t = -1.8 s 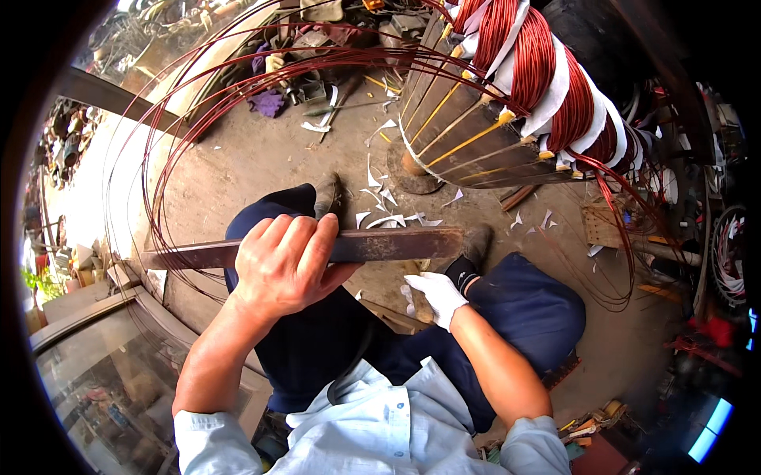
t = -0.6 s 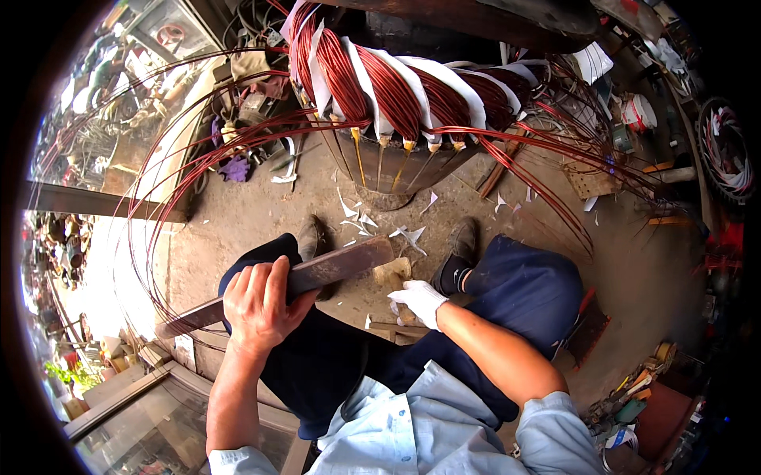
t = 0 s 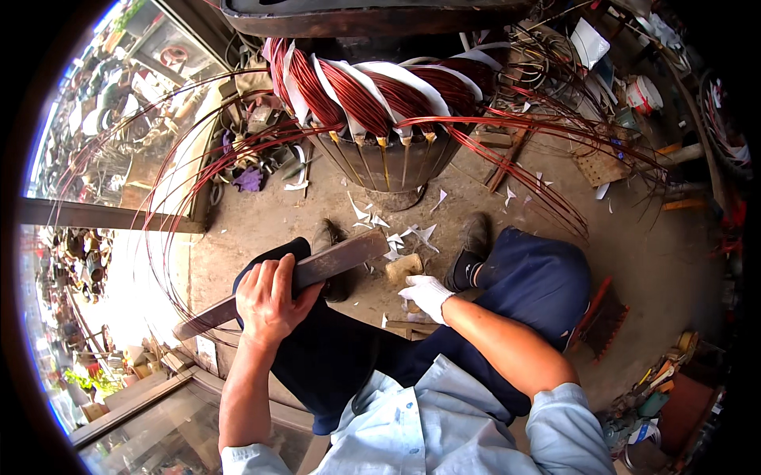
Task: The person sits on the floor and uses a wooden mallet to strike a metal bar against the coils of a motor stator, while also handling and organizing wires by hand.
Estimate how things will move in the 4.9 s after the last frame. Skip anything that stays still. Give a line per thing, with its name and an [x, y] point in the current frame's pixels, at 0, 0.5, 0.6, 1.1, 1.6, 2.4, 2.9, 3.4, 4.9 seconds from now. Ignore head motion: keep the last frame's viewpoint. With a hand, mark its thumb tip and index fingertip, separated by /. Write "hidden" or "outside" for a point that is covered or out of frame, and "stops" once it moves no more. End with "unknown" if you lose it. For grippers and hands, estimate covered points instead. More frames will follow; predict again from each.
flat dark metal bar: [285, 280] [284, 281] [283, 283] [285, 281] [284, 280] [293, 272] [292, 275] [356, 317] [635, 297]
wooden mallet: [407, 274] [403, 273] [401, 274] [400, 278] [402, 285] [474, 210] [625, 254] [612, 310] [612, 310]
left hand: [309, 283]/[291, 255] [310, 280]/[288, 253] [308, 281]/[286, 254] [312, 279]/[290, 254] [307, 280]/[284, 255] [312, 266]/[297, 243] [310, 271]/[297, 246] [387, 325]/[378, 291] [371, 269]/[377, 239]
right hand: [398, 291]/[401, 293] [396, 291]/[396, 291] [394, 292]/[392, 292] [397, 296]/[394, 290] [400, 300]/[396, 293] [485, 208]/[482, 207] [630, 271]/[627, 266] [574, 325]/[577, 325] [619, 317]/[633, 309]

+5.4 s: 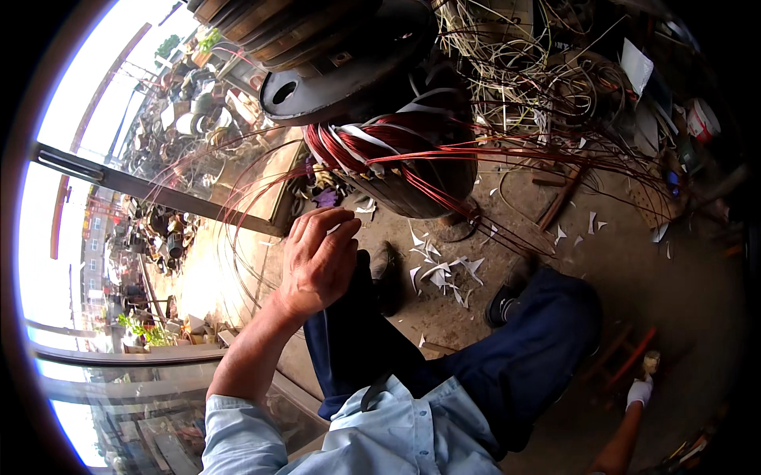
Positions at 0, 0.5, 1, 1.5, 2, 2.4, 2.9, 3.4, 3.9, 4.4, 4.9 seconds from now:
left hand: [346, 242]/[357, 220] [346, 258]/[353, 244] [338, 277]/[340, 273] [322, 420]/[312, 417] [170, 302]/[177, 302] [182, 295]/[192, 294] [183, 307]/[194, 306] [177, 312]/[191, 311] [180, 324]/[192, 319] [153, 343]/[193, 314] [331, 303]/[324, 291]
right hand: [637, 380]/[644, 370] [623, 380]/[636, 376] [640, 337]/[651, 325] [546, 295]/[558, 272] [553, 283]/[561, 266] [552, 287]/[559, 267] [554, 286]/[560, 267] [553, 285]/[561, 266] [550, 284]/[556, 264] [553, 286]/[562, 268] [560, 291]/[566, 271]

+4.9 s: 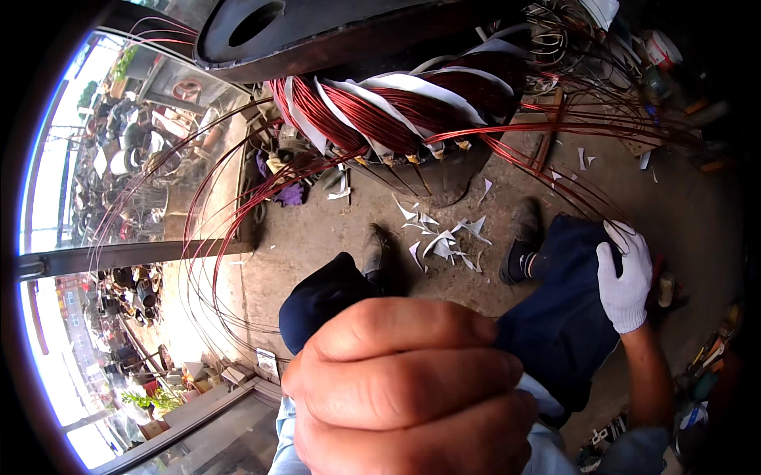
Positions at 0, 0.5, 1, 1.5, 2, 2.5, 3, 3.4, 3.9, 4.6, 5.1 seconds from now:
left hand: [517, 446]/[476, 425] [226, 157]/[238, 108] [213, 94]/[227, 72] [238, 76]/[257, 54] [249, 69]/[294, 35] [269, 44]/[302, 13] [245, 64]/[270, 33] [231, 79]/[250, 52] [245, 74]/[257, 54] [211, 101]/[228, 75] [225, 97]/[235, 77]

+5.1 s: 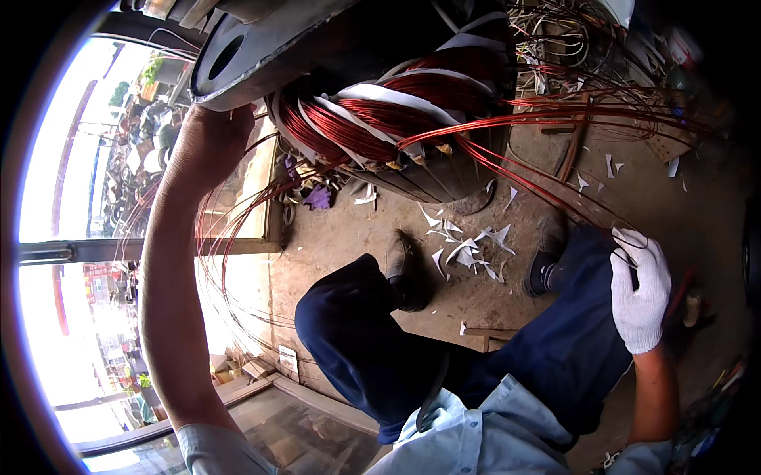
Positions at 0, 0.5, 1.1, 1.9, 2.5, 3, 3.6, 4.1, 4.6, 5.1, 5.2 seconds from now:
left hand: [246, 103]/[255, 84] [249, 107]/[287, 66] [231, 129]/[282, 72] [243, 135]/[274, 86] [268, 115]/[284, 59] [269, 126]/[279, 59] [232, 103]/[278, 44] [287, 51]/[303, 21] [308, 43]/[322, 24] [318, 47]/[333, 34] [319, 48]/[333, 36]
right hand: [621, 253]/[620, 234] [621, 249]/[621, 232] [617, 251]/[620, 233] [618, 249]/[618, 232] [641, 243]/[647, 213] [667, 244]/[680, 205] [673, 252]/[691, 214] [682, 253]/[697, 219] [681, 246]/[691, 208] [678, 233]/[684, 202] [675, 232]/[682, 200]

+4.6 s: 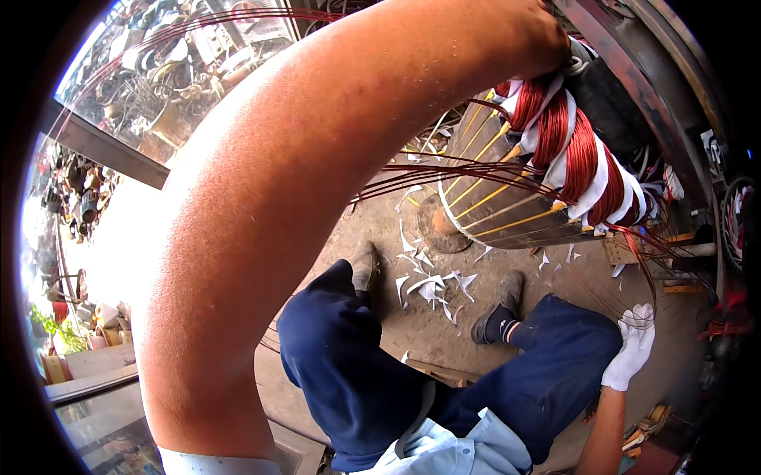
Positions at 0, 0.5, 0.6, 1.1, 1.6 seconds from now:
left hand: [536, 58]/[543, 52] [538, 68]/[541, 66] [538, 70]/[541, 68] [539, 69]/[543, 66] [536, 56]/[566, 56]

